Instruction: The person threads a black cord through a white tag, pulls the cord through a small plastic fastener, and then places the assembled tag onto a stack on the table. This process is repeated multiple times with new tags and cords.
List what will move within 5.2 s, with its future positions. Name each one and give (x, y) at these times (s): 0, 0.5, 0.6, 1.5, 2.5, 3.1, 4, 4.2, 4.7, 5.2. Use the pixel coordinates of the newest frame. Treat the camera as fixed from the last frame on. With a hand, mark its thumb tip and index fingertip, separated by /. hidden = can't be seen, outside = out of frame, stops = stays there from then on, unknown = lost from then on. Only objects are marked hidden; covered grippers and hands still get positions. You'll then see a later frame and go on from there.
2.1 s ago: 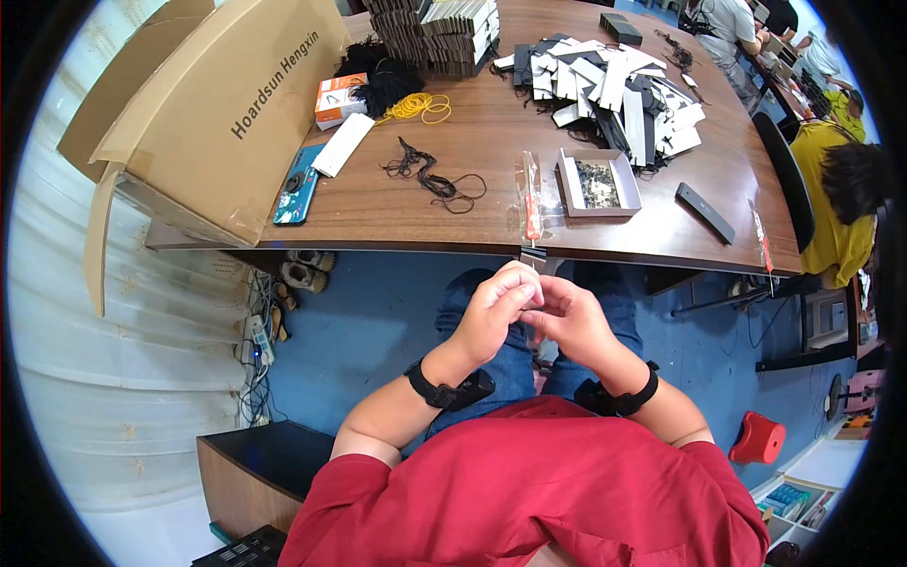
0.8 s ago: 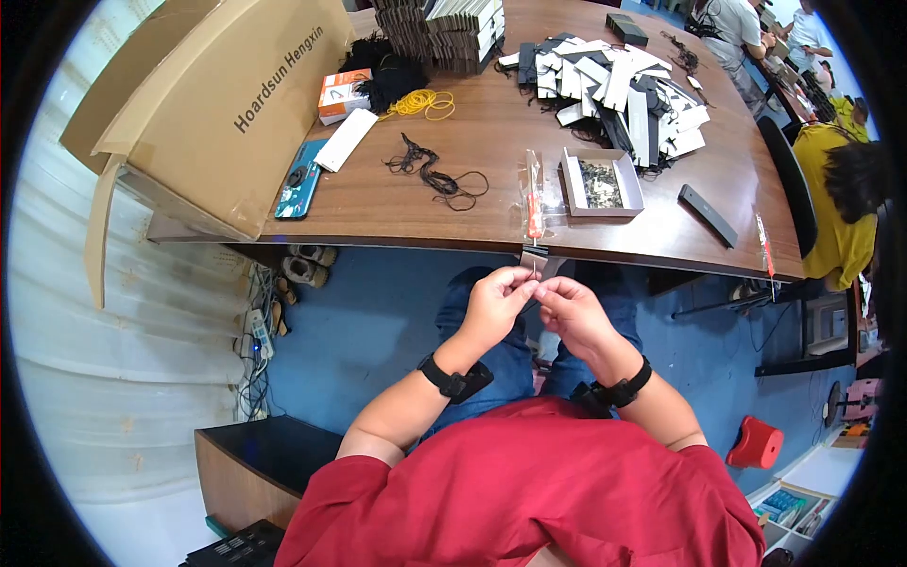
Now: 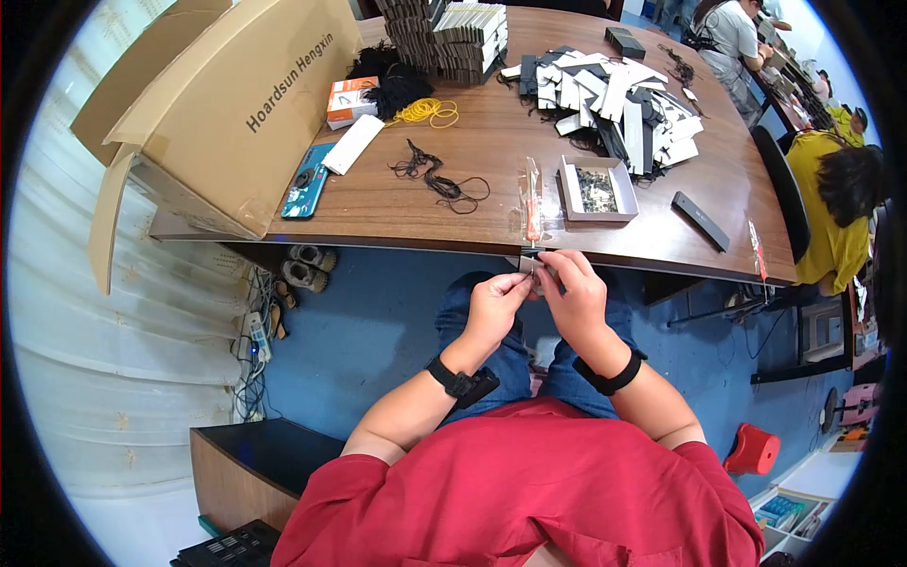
white paper tag: (530, 269) (530, 272) (530, 275) (524, 278) (551, 283) (591, 306) (572, 331) (568, 337) (542, 359) (536, 349)
thin black cord: (533, 274) (532, 275) (532, 275) (524, 289) (545, 287) (586, 299) (572, 297) (579, 305) (610, 291) (607, 282)
left hand: (531, 281)/(539, 280) (530, 282)/(538, 281) (529, 281)/(537, 281) (523, 295)/(529, 294) (515, 297)/(517, 296) (537, 278)/(550, 278) (558, 286)/(571, 288) (564, 301)/(572, 285) (578, 318)/(589, 307) (570, 325)/(582, 296)
right hand: (543, 270)/(546, 259) (543, 271)/(541, 258) (542, 271)/(540, 259) (532, 299)/(533, 289) (593, 260)/(585, 265) (631, 285)/(629, 288) (576, 308)/(581, 288) (582, 309)/(585, 298) (644, 270)/(649, 267) (635, 247)/(640, 245)

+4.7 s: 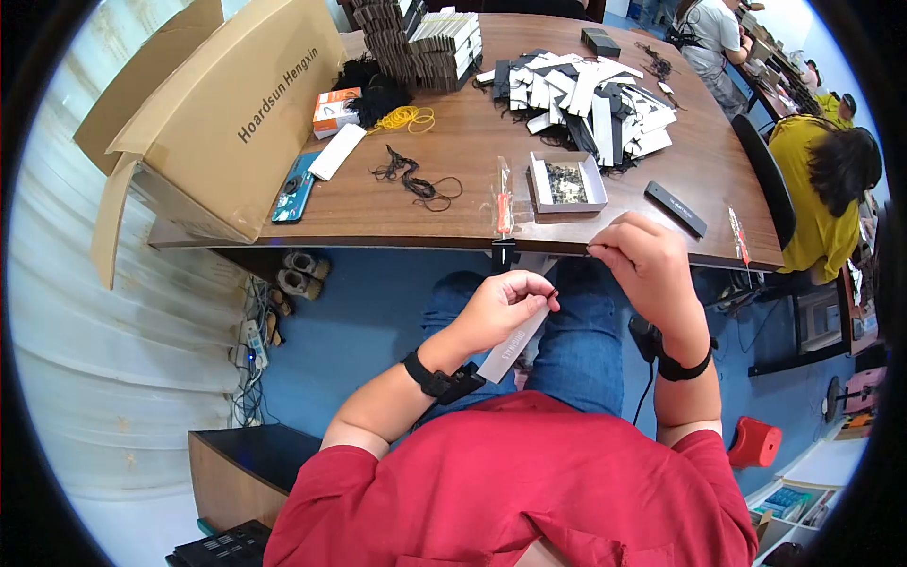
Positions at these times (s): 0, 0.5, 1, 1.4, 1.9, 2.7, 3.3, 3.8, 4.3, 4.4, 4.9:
white paper tag: (513, 344) (509, 335) (533, 253) (590, 103) stops
white paper tag: hidden hidden hidden hidden hidden (355, 157) (505, 298) (503, 282) (502, 258) stops
thin black cord: (571, 272) (573, 266) (569, 217) hidden hidden hidden hidden hidden hidden hidden hidden
stack of white tags: (337, 152) (337, 152) (337, 152) (339, 148) (366, 161) (377, 178) stops
thin black cord: hidden hidden hidden hidden hidden hidden hidden hidden (421, 195) (421, 194) (322, 98)
left hand: (545, 302)/(556, 292) (535, 308)/(548, 282) (483, 247)/(471, 188) (335, 172)/(321, 159) (355, 181)/(345, 166) (338, 190)/(330, 193) (490, 265)/(489, 249) (492, 265)/(492, 256) (416, 207)/(412, 199) (419, 203)/(414, 204) (299, 46)/(304, 47)
right hand: (599, 248)/(604, 245) (600, 232)/(606, 231) (565, 219)/(567, 224) (615, 147)/(616, 132) (577, 246)/(575, 219) (550, 276)/(546, 255) (515, 286)/(515, 289) (513, 278)/(516, 276) (517, 289)/(517, 278) (519, 291)/(518, 281) (529, 292)/(528, 281)

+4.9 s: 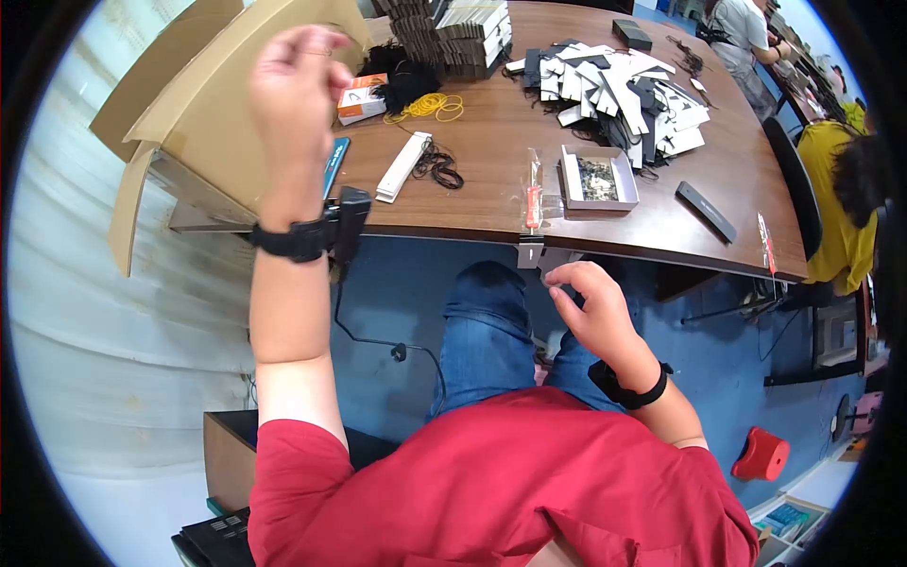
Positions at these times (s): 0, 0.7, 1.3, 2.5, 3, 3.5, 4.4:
thin black cord: (344, 85) (547, 292) (545, 289) (560, 277) (573, 282) (564, 263) (563, 268)
small cord fastener: hidden hidden hidden hidden (596, 175) (589, 242) (566, 266)
left hand: (319, 32)/(325, 32) (537, 286)/(543, 280) (537, 302)/(543, 294) (555, 288)/(556, 281) (566, 292)/(567, 285) (560, 269)/(560, 264) (559, 278)/(561, 270)
right hand: (556, 292)/(556, 280) (541, 305)/(538, 283) (552, 289)/(547, 302) (602, 180)/(603, 183) (603, 175)/(603, 178) (603, 230)/(599, 233) (574, 261)/(574, 269)

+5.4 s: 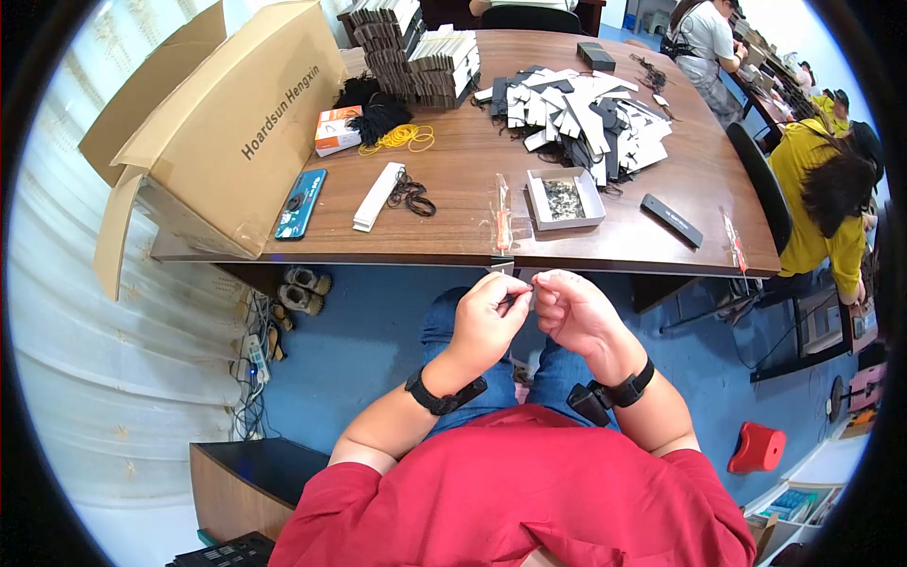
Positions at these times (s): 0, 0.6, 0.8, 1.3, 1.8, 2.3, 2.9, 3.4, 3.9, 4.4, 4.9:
thin black cord: (529, 289) (528, 289) (527, 288) (526, 284) (532, 295) (481, 310) (471, 293) (521, 291) (527, 303) (534, 306) (534, 305)
left hand: (526, 298)/(526, 293) (523, 296)/(526, 289) (522, 295)/(523, 288) (523, 292)/(525, 289) (528, 294)/(528, 291) (439, 242)/(441, 237) (382, 243)/(383, 245) (514, 291)/(515, 285) (526, 299)/(524, 300) (529, 309)/(529, 304) (527, 309)/(527, 304)
right hand: (545, 275)/(543, 280) (544, 277)/(548, 288) (542, 276)/(543, 286) (532, 291)/(532, 283) (540, 290)/(539, 286) (510, 336)/(503, 339) (558, 314)/(556, 317) (532, 310)/(529, 301) (535, 307)/(542, 299) (542, 317)/(549, 296) (545, 312)/(542, 291)

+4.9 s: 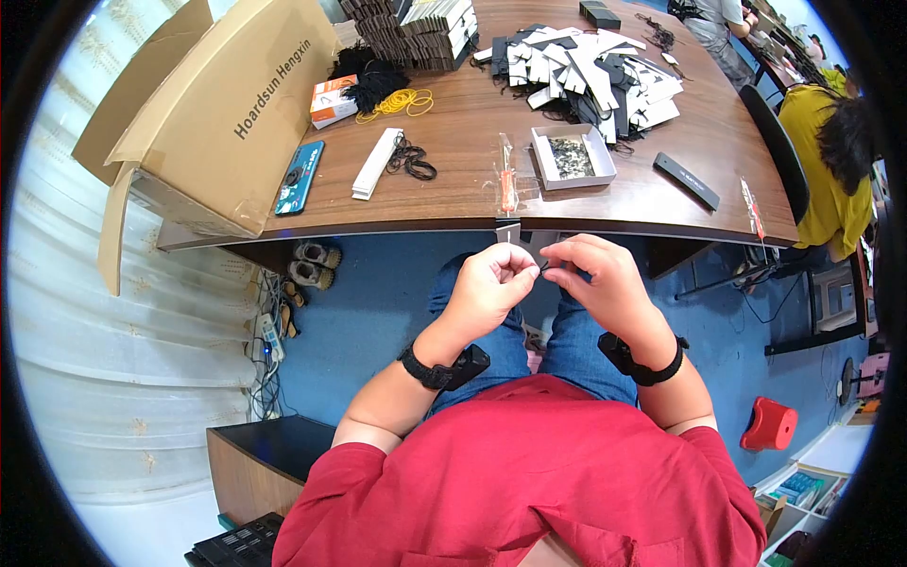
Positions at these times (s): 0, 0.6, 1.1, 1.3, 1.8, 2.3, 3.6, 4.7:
left hand: (534, 273)/(534, 268) (536, 273)/(534, 269) (542, 266)/(545, 263) (545, 264)/(550, 260) (539, 271)/(535, 274) (546, 263)/(552, 269) (551, 289)/(552, 282) (542, 266)/(543, 268)
right hand: (553, 277)/(549, 254) (550, 275)/(553, 262) (566, 267)/(568, 262) (564, 271)/(567, 266) (570, 267)/(574, 262) (563, 281)/(566, 277) (564, 277)/(566, 291) (558, 277)/(563, 266)

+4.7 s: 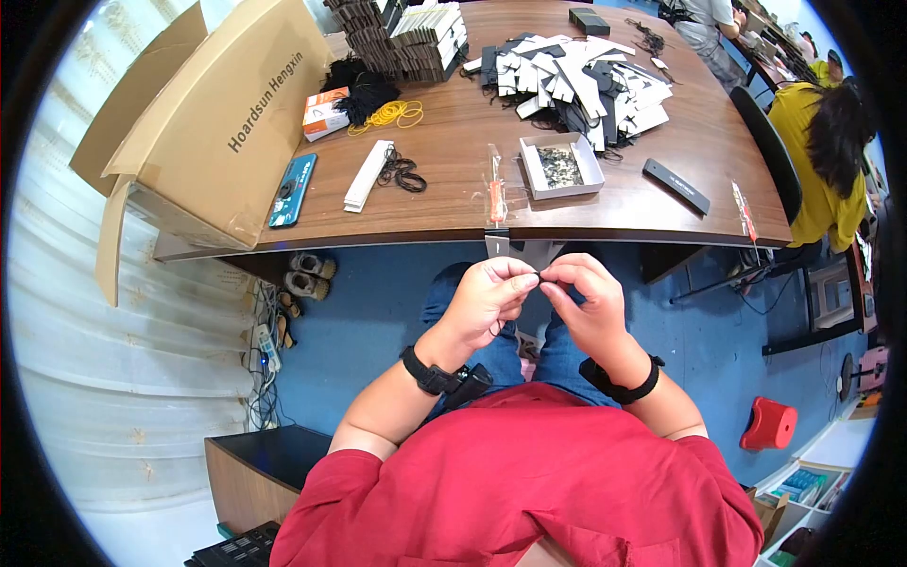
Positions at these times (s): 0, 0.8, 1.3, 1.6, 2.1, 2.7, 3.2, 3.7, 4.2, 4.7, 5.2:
thin black cord: (537, 276) (546, 286) (550, 286) (548, 282) (548, 275) (554, 279) (555, 282) (555, 274) (551, 265) (559, 274) (567, 275)
small cord fastener: hidden (551, 287) (555, 286) (557, 284) (552, 275) hidden hidden hidden (555, 264) (564, 270) (571, 274)
left hand: (529, 276)/(531, 278) (538, 288)/(542, 281) (545, 288)/(549, 282) (544, 287)/(547, 284) (545, 279)/(549, 279) (544, 277)/(549, 287) (548, 286)/(550, 292) (550, 279)/(548, 289) (544, 267)/(545, 275) (548, 278)/(556, 280) (561, 285)/(565, 274)
right hand: (546, 287)/(550, 276) (566, 281)/(566, 282) (563, 288)/(562, 285) (571, 283)/(564, 284) (557, 286)/(558, 273) (564, 282)/(575, 277) (562, 284)/(570, 269) (558, 280)/(570, 272) (557, 283)/(552, 266) (566, 279)/(564, 279) (577, 280)/(580, 275)

